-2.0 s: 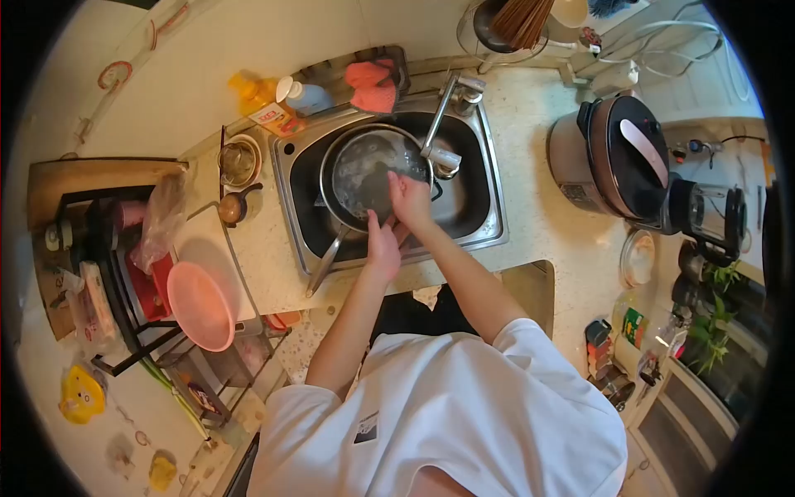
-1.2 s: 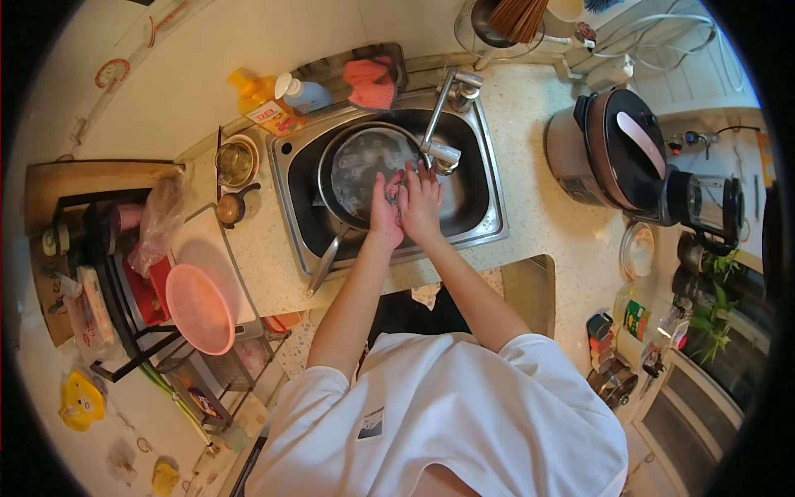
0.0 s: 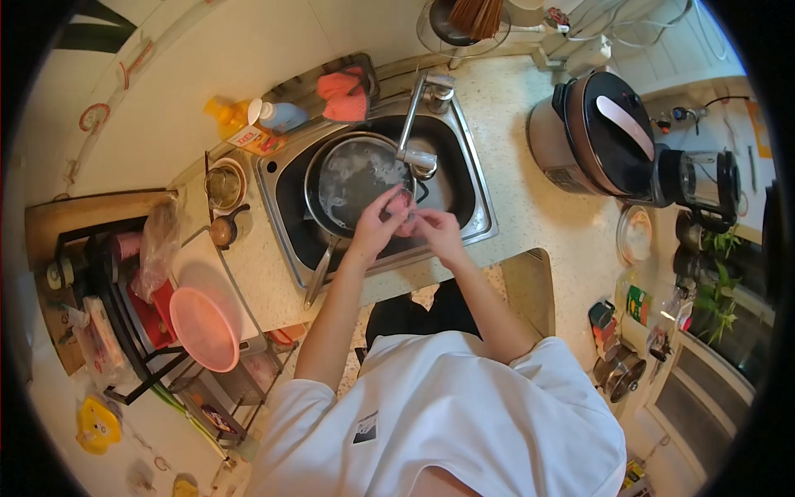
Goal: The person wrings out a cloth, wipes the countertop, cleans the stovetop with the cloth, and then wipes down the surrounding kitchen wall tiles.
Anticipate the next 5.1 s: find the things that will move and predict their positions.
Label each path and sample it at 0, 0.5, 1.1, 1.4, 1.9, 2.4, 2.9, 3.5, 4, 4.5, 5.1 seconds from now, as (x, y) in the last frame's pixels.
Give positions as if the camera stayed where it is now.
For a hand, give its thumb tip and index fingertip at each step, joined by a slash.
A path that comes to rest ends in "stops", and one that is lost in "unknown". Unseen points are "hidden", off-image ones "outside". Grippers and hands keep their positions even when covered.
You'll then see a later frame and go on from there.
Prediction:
pink cloth with gray edging: (404, 215) (480, 209) (525, 165) (547, 144) (545, 110) (533, 160) (495, 101) (509, 179) (507, 107) (519, 228) (547, 320)
left hand: (405, 208)/(404, 189) (441, 212)/(446, 197) (537, 150)/(532, 142) (556, 134)/(553, 126) (541, 98)/(533, 86) (545, 142)/(547, 124) (487, 125)/(472, 112) (497, 222)/(488, 214) (513, 140)/(496, 127) (503, 271)/(494, 254) (548, 311)/(547, 308)
right hand: (414, 219)/(409, 215) (510, 202)/(505, 198) (545, 214)/(543, 200) (550, 203)/(553, 179) (543, 159)/(544, 138) (542, 184)/(542, 164) (506, 107)/(507, 92) (484, 196)/(488, 167) (482, 116)/(482, 95) (499, 239)/(506, 215) (539, 331)/(547, 316)

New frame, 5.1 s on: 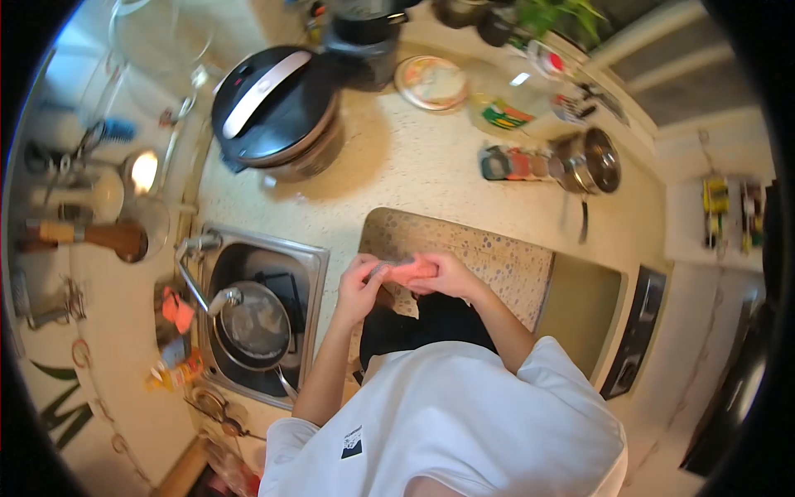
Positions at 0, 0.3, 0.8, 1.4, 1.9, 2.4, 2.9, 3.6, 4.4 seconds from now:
pink cloth with gray edging: (405, 270) (516, 293) (604, 352) (642, 309) (641, 295) (643, 297) (643, 295) (647, 287) (663, 276)
left hand: (386, 270)/(388, 265) (511, 259)/(513, 251) (598, 337)/(608, 332) (652, 295)/(651, 289) (640, 296)/(643, 289) (641, 297)/(646, 288) (644, 296)/(644, 289) (652, 282)/(651, 278) (661, 276)/(661, 275)
right hand: (413, 282)/(409, 262) (521, 314)/(519, 303) (597, 372)/(610, 364) (639, 327)/(638, 327) (637, 294)/(643, 293) (640, 295)/(645, 294) (642, 291)/(645, 293) (645, 280)/(649, 281) (660, 277)/(661, 278)

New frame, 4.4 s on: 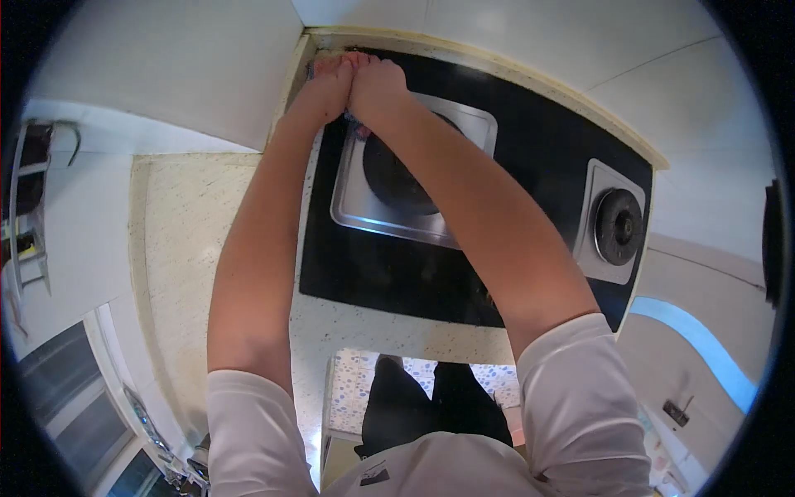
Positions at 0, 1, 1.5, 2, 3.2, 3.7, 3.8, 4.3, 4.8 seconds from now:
pink cloth with gray edging: (348, 66) (535, 107) (547, 170) (531, 268) (342, 264) (506, 254) (513, 262) (512, 294) (509, 290)
left hand: (347, 83)/(348, 67) (558, 119)/(543, 103) (570, 191)/(549, 174) (534, 288)/(517, 265) (322, 284)/(318, 254) (476, 277)/(496, 257) (474, 281)/(495, 263) (491, 310)/(497, 292) (496, 288)/(486, 279)
right hand: (348, 91)/(359, 66) (542, 155)/(551, 118) (552, 210)/(551, 185) (525, 293)/(526, 269) (331, 299)/(327, 276) (522, 280)/(511, 261) (520, 288)/(511, 270) (510, 320)/(512, 306) (510, 298)/(509, 283)

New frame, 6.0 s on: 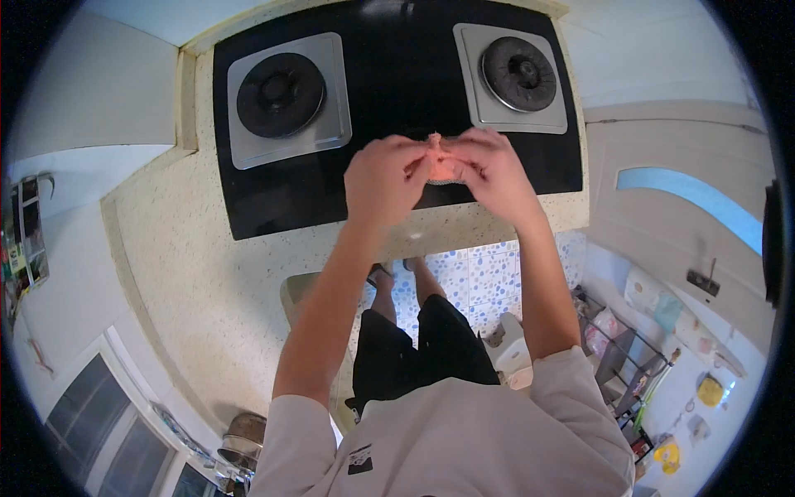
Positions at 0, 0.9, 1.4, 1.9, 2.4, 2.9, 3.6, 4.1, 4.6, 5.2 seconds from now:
pink cloth with gray edging: (439, 162) (410, 82) (413, 8) (431, 13) (457, 118) (551, 155) (493, 169) (308, 212) (490, 188) (573, 96)
left hand: (429, 159)/(424, 151) (419, 121)/(418, 94) (423, 29)/(423, 9) (434, 24)/(429, 16) (462, 157)/(449, 138) (561, 187)/(556, 165) (502, 210)/(490, 178) (312, 237)/(297, 218) (496, 228)/(488, 198) (580, 124)/(574, 104)
right hand: (452, 165)/(443, 149) (444, 118)/(436, 86) (428, 28)/(427, 18) (436, 31)/(435, 25) (469, 146)/(453, 129) (568, 179)/(562, 162) (501, 198)/(497, 175) (320, 251)/(303, 222) (497, 221)/(498, 194) (582, 125)/(585, 106)

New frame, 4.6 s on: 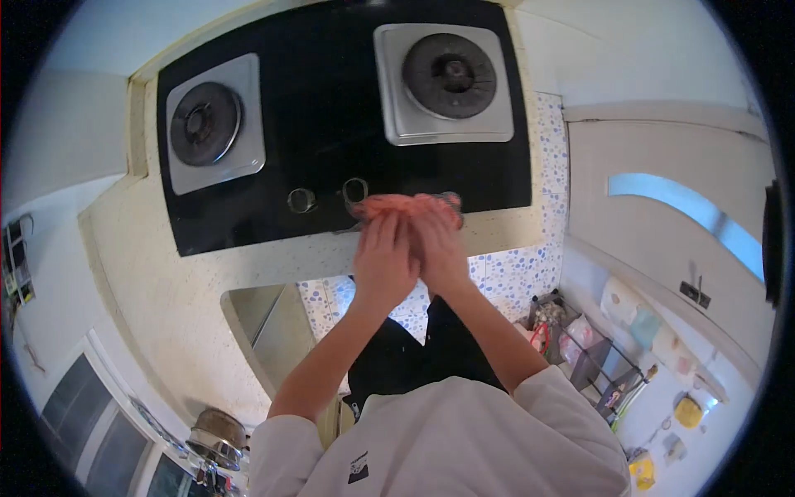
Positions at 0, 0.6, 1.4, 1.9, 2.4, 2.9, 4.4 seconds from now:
pink cloth with gray edging: (407, 207) (521, 95) outside (482, 3) (375, 1) (356, 63) (354, 18)
left hand: (413, 251)/(403, 219) (529, 127)/(524, 104) (439, 14)/(434, 3) (502, 22)/(479, 14) (382, 9)/(377, 12) (364, 100)/(363, 83) (364, 41)/(367, 25)
right hand: (417, 242)/(415, 214) (531, 129)/(535, 106) (451, 18)/(439, 4) (493, 21)/(486, 7) (395, 14)/(391, 14) (378, 107)/(380, 87) (380, 38)/(378, 39)

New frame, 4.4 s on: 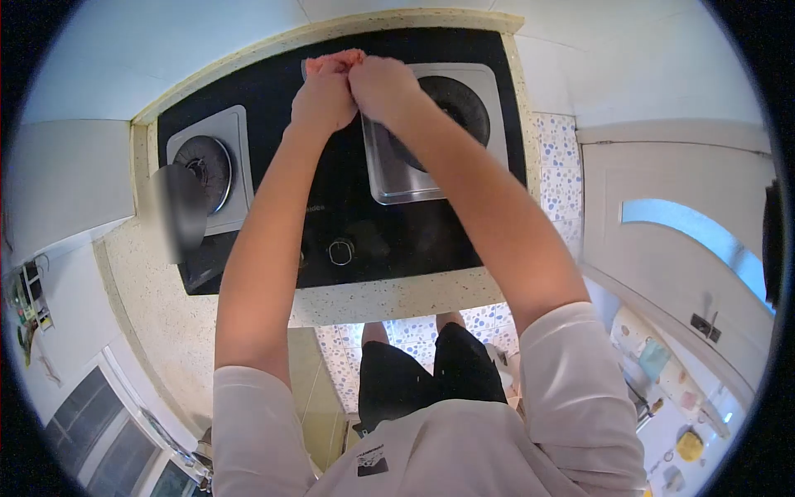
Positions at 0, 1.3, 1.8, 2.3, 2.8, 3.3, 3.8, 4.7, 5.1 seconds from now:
pink cloth with gray edging: (337, 63) (443, 195) (438, 191) (353, 192) (288, 81) (433, 36) (509, 140) (423, 265) (443, 258)
left hand: (349, 88)/(354, 68) (439, 227)/(438, 198) (447, 232)/(445, 207) (362, 232)/(358, 205) (301, 101)/(295, 79) (439, 57)/(429, 53) (513, 186)/(507, 166) (404, 235)/(394, 213) (406, 236)/(389, 222)
right hand: (363, 87)/(364, 86) (445, 235)/(445, 210) (457, 233)/(456, 206) (377, 239)/(369, 210) (307, 96)/(306, 85) (470, 66)/(461, 59) (523, 191)/(520, 166) (450, 291)/(461, 268) (482, 291)/(490, 269)

